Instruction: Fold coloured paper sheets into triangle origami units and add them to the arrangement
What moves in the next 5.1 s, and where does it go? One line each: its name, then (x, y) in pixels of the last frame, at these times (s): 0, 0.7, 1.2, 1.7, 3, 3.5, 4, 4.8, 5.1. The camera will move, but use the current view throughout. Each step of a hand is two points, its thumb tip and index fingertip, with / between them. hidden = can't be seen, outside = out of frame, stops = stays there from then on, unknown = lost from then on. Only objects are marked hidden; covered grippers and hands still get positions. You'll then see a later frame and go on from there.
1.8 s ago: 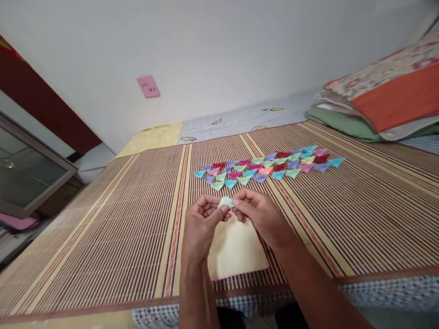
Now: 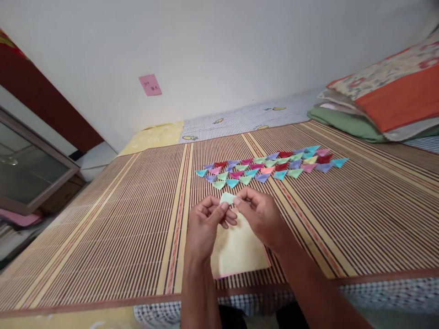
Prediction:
light green origami paper triangle: (227, 199) (228, 197) (227, 203) (223, 207) (229, 205) (235, 200) (242, 201) (239, 200) (238, 201)
left hand: (230, 201)/(228, 210) (227, 198)/(227, 209) (229, 207)/(223, 206) (227, 205)/(224, 208) (232, 205)/(233, 206) (233, 204)/(236, 205) (239, 204)/(247, 207) (237, 204)/(243, 205) (239, 205)/(242, 206)
right hand: (235, 199)/(238, 210) (232, 200)/(234, 209) (231, 207)/(223, 203) (232, 203)/(225, 202) (239, 197)/(238, 202) (247, 200)/(241, 195) (253, 194)/(248, 198) (245, 202)/(239, 200) (246, 195)/(240, 197)

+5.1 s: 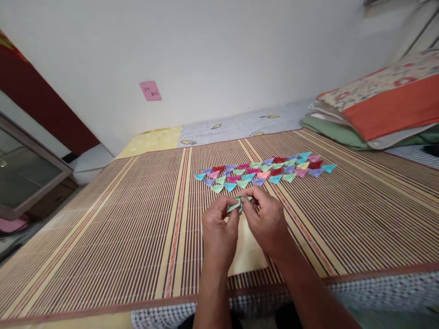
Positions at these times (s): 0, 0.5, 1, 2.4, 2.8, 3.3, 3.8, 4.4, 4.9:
left hand: (238, 207)/(241, 208) (236, 203)/(241, 197) (241, 204)/(241, 196) (230, 208)/(236, 211) (232, 207)/(233, 209) (227, 207)/(234, 211) (228, 206)/(236, 208) (228, 203)/(233, 205) (231, 204)/(235, 207)
right hand: (244, 198)/(239, 199) (243, 201)/(236, 196) (246, 200)/(238, 192) (246, 200)/(246, 204) (242, 203)/(242, 208) (244, 201)/(242, 208) (248, 203)/(241, 205) (235, 204)/(236, 202) (242, 204)/(233, 194)

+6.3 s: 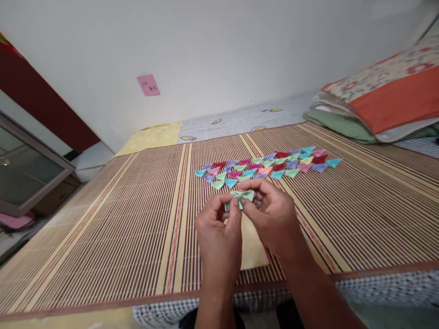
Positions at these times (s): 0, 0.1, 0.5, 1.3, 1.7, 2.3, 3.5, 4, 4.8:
light green origami paper triangle: (240, 197) (240, 198) (234, 200) (240, 196) (241, 197) (241, 202) (237, 205) (234, 210) (230, 207)
left hand: (239, 199)/(243, 202) (240, 200)/(242, 201) (238, 203)/(235, 198) (239, 203)/(250, 203) (241, 204)/(252, 207) (237, 202)/(245, 206) (233, 203)/(237, 205) (236, 207)/(241, 207) (224, 204)/(221, 210)
right hand: (241, 199)/(238, 188) (242, 200)/(238, 190) (241, 203)/(236, 194) (248, 194)/(246, 200) (250, 193)/(248, 200) (246, 201)/(244, 205) (250, 201)/(241, 202) (245, 209)/(244, 220) (242, 208)/(237, 216)

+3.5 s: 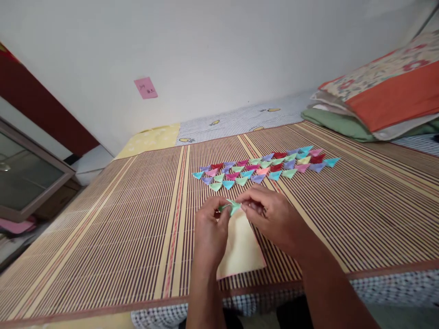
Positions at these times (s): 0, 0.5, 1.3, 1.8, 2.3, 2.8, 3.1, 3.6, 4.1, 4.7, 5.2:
left hand: (230, 206)/(233, 208) (233, 210)/(238, 210) (220, 207)/(218, 213) (216, 208)/(223, 209) (219, 208)/(226, 211) (220, 207)/(226, 210) (225, 207)/(231, 209) (227, 206)/(235, 210) (228, 206)/(234, 202) (229, 198)/(226, 186) (233, 205)/(231, 190)
right hand: (246, 204)/(237, 205) (242, 212)/(240, 223) (238, 211)/(233, 218) (236, 206)/(233, 216) (238, 207)/(231, 215) (234, 206)/(231, 208) (239, 206)/(235, 210) (239, 204)/(237, 212) (240, 203)/(239, 209) (237, 200)/(236, 205) (242, 201)/(237, 202)

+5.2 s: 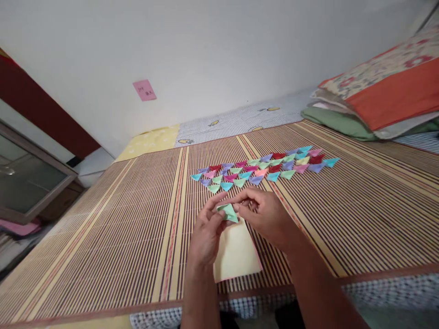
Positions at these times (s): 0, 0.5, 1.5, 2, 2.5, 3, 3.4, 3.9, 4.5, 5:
left hand: (228, 209)/(227, 193) (234, 213)/(232, 191) (235, 211)/(232, 217) (235, 210)/(231, 217) (239, 215)/(233, 214) (239, 210)/(232, 216) (230, 204)/(224, 212) (235, 213)/(229, 214) (239, 213)/(229, 212) (232, 213)/(225, 211)
right hand: (237, 205)/(233, 205) (238, 211)/(234, 215) (234, 210)/(235, 214) (234, 211)/(236, 216) (234, 208)/(235, 209) (234, 210)/(236, 210) (239, 211)/(239, 214) (239, 211)/(240, 216) (239, 214)/(240, 221) (241, 206)/(239, 210)

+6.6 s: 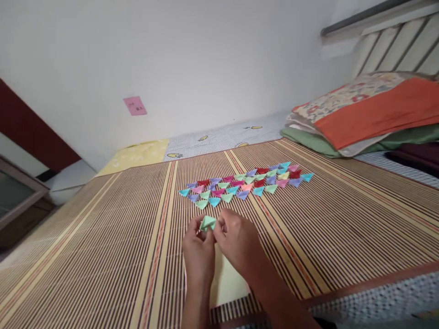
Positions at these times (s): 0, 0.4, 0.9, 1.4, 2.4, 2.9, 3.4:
light green origami paper triangle: (209, 223) (203, 225) (207, 227) (212, 216) (192, 200) (214, 212) (211, 212)
left hand: (213, 227)/(208, 218) (206, 227)/(202, 219) (212, 228)/(208, 220) (176, 221)/(174, 217) (159, 227)/(159, 224) (160, 226)/(159, 225) (165, 226)/(164, 224)
right hand: (220, 224)/(220, 228) (219, 223)/(214, 223) (219, 225)/(217, 232) (224, 213)/(219, 219) (202, 197)/(198, 201) (225, 208)/(220, 212) (219, 209)/(217, 214)

